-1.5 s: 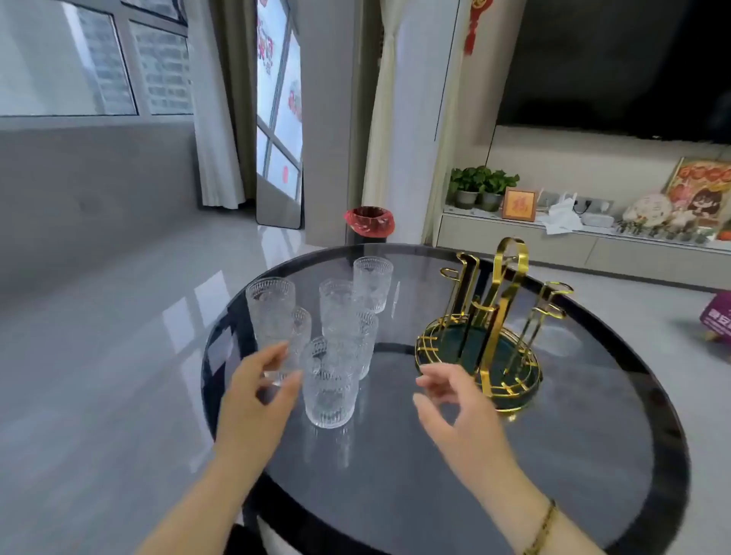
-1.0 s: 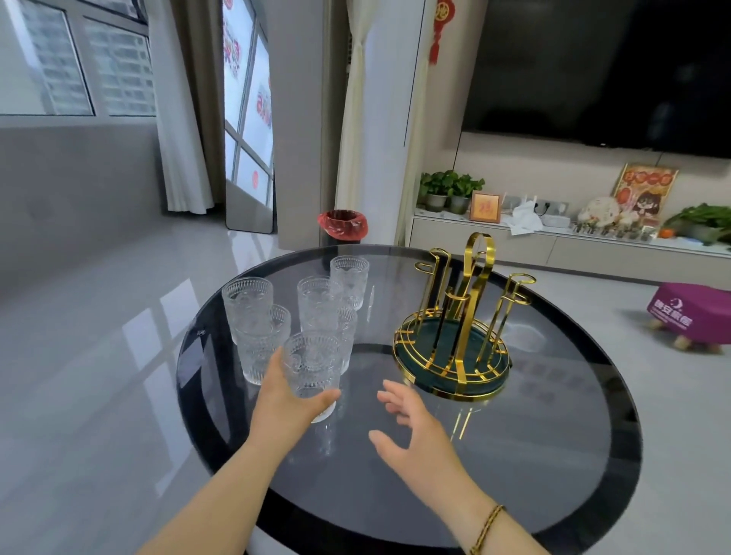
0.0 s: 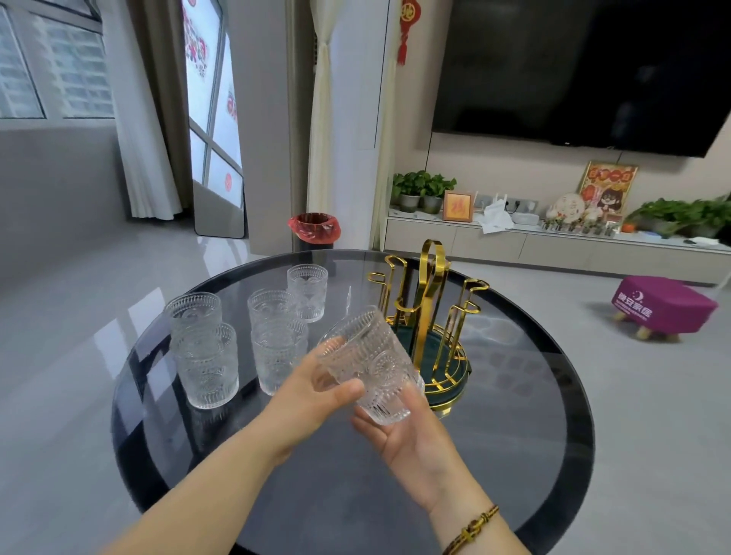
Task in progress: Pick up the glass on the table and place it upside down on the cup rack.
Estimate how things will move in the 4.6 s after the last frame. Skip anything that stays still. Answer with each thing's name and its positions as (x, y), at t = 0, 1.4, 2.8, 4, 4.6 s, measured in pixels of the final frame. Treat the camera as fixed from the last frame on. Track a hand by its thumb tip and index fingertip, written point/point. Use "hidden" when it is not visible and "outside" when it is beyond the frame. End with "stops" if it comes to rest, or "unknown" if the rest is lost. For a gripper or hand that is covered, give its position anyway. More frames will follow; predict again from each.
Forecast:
clear ribbed glass: (372, 366) (457, 252) (449, 285) stops
clear ribbed glass: (280, 355) (280, 355) (280, 355) (279, 348) (312, 356)
left hand: (386, 404)/(363, 341) (432, 334)/(429, 280) (421, 329)/(420, 282) (262, 468)/(263, 471) (254, 507)/(250, 480)
right hand: (397, 395)/(369, 360) (444, 247)/(458, 213) (449, 270)/(450, 246) (257, 376)/(297, 345) (298, 391)/(320, 351)

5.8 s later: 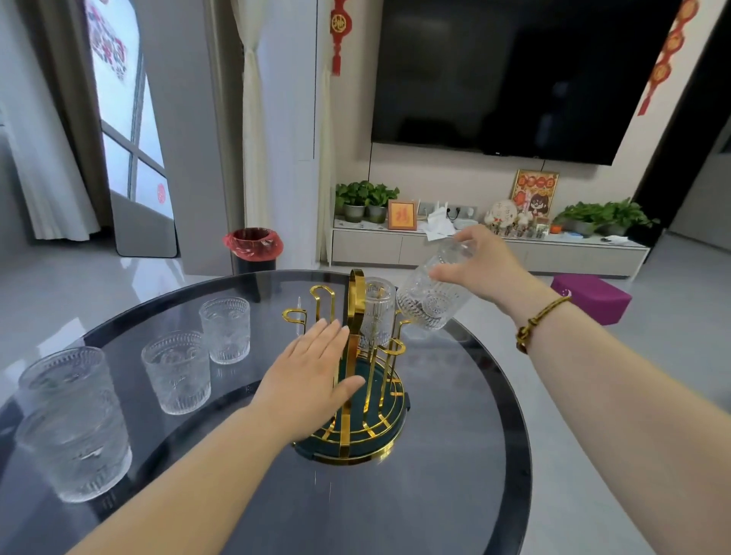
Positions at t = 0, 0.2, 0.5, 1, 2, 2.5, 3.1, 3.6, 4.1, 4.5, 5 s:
clear ribbed glass: (437, 286) (419, 301) (412, 320) (406, 340) (408, 331) stops
clear ribbed glass: (78, 446) (78, 446) (78, 446) (78, 446) (78, 446) (78, 446) (78, 446) (84, 443) (217, 455) (357, 445) (421, 372)
left hand: (364, 367)/(350, 312) (364, 372)/(351, 316) (359, 373)/(353, 317) (357, 367)/(353, 314) (311, 388)/(315, 343) outside/(41, 527) outside/(37, 501) outside/(39, 497) (66, 550)/(69, 495) (253, 487)/(255, 418) (296, 447)/(298, 396)
right hand: (426, 269)/(447, 239) (404, 284)/(423, 248) (390, 306)/(405, 268) (381, 334)/(392, 294) (400, 298)/(395, 285) (181, 464)/(188, 430) (42, 514)/(128, 403) (56, 490)/(112, 419) (195, 515)/(244, 416) (361, 474)/(399, 401) (419, 371)/(454, 312)

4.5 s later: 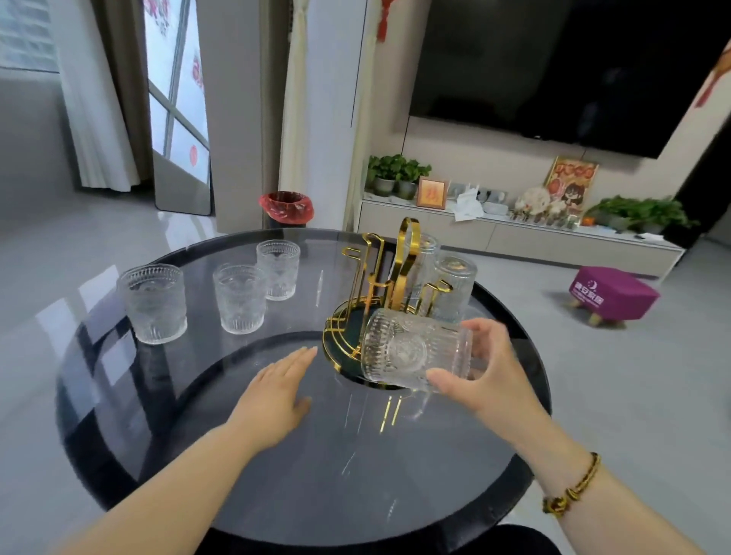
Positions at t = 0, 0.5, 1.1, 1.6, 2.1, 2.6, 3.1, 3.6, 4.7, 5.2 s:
clear ribbed glass: (416, 351) (475, 298) (445, 290) (430, 312) (431, 314) (419, 311) stops
clear ribbed glass: (240, 299) (240, 299) (240, 299) (240, 299) (240, 299) (240, 299) (240, 299) (243, 291) (354, 305) (415, 260)
left hand: (312, 390)/(314, 335) (345, 367)/(348, 326) (343, 366)/(350, 326) (350, 367)/(350, 326) (351, 368)/(349, 325) (292, 375)/(289, 358) (211, 387)/(206, 396) (208, 384)/(206, 389) (255, 384)/(256, 363) (306, 346)/(316, 311)
right hand: (418, 373)/(454, 320) (474, 296)/(511, 249) (432, 279)/(453, 237) (417, 296)/(433, 256) (414, 297)/(431, 260) (408, 284)/(408, 276) (242, 336)/(274, 298) (219, 314)/(268, 283) (344, 341)/(377, 279) (411, 272)/(441, 202)

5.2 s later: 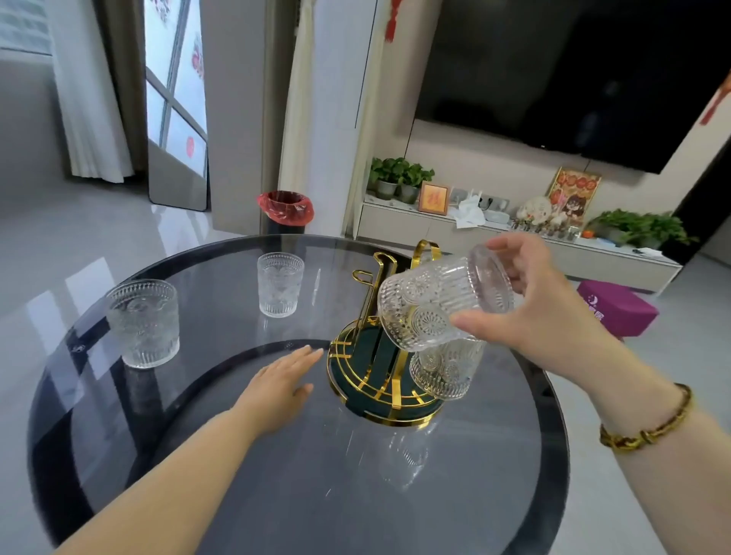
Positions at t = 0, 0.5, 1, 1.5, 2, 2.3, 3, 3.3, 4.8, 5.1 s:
clear ribbed glass: (443, 300) (399, 311) (382, 333) (381, 338) (387, 337) stops
clear ribbed glass: (145, 323) (145, 323) (145, 323) (145, 323) (145, 323) (145, 323) (147, 317) (159, 315) (363, 262) (352, 290)
left hand: (311, 377)/(322, 337) (310, 381)/(337, 352) (316, 379)/(335, 353) (316, 378)/(334, 352) (217, 412)/(235, 390) (124, 412)/(126, 394) (116, 407)/(122, 414) (118, 405)/(121, 406) (243, 398)/(237, 372) (241, 404)/(235, 379)
right hand: (442, 319)/(480, 240) (383, 314)/(398, 246) (368, 329)/(379, 270) (368, 323)/(379, 273) (310, 322)/(310, 300) (204, 363)/(218, 327) (120, 351)/(173, 305) (134, 350)/(174, 311) (353, 254)/(369, 207) (342, 283)/(357, 239)

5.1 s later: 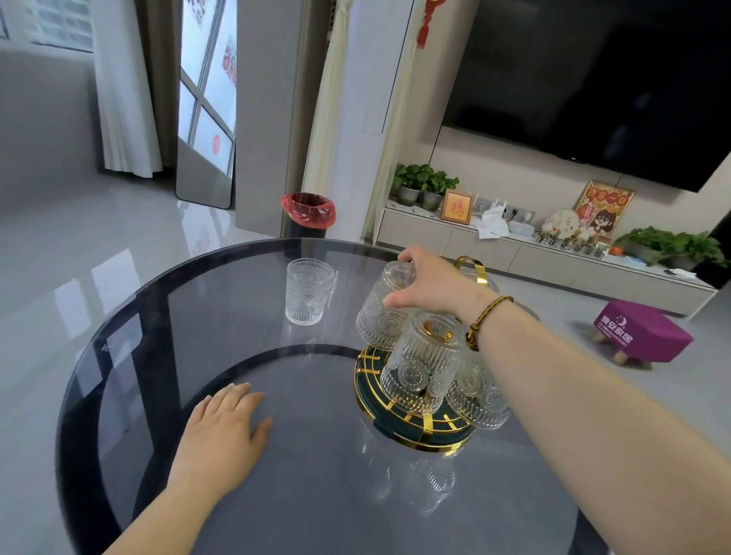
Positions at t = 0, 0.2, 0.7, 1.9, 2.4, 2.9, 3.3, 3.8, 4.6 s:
clear ribbed glass: (308, 291) (308, 291) (308, 291) (307, 288) (306, 286) (314, 267) (432, 225) (434, 241) (411, 271)
left hand: (267, 418)/(261, 391) (269, 415)/(262, 389) (272, 412)/(264, 384) (230, 394)/(216, 398) (234, 382)/(224, 369) (247, 397)/(246, 368) (284, 386)/(278, 359) (285, 383)/(279, 356) (278, 420)/(267, 422)
right hand: (379, 300)/(395, 252) (377, 305)/(392, 261) (371, 305)/(389, 265) (279, 309)/(338, 291) (282, 311)/(317, 292) (304, 316)/(342, 255) (438, 245)/(452, 181) (432, 242)/(436, 194) (415, 287)/(404, 248)

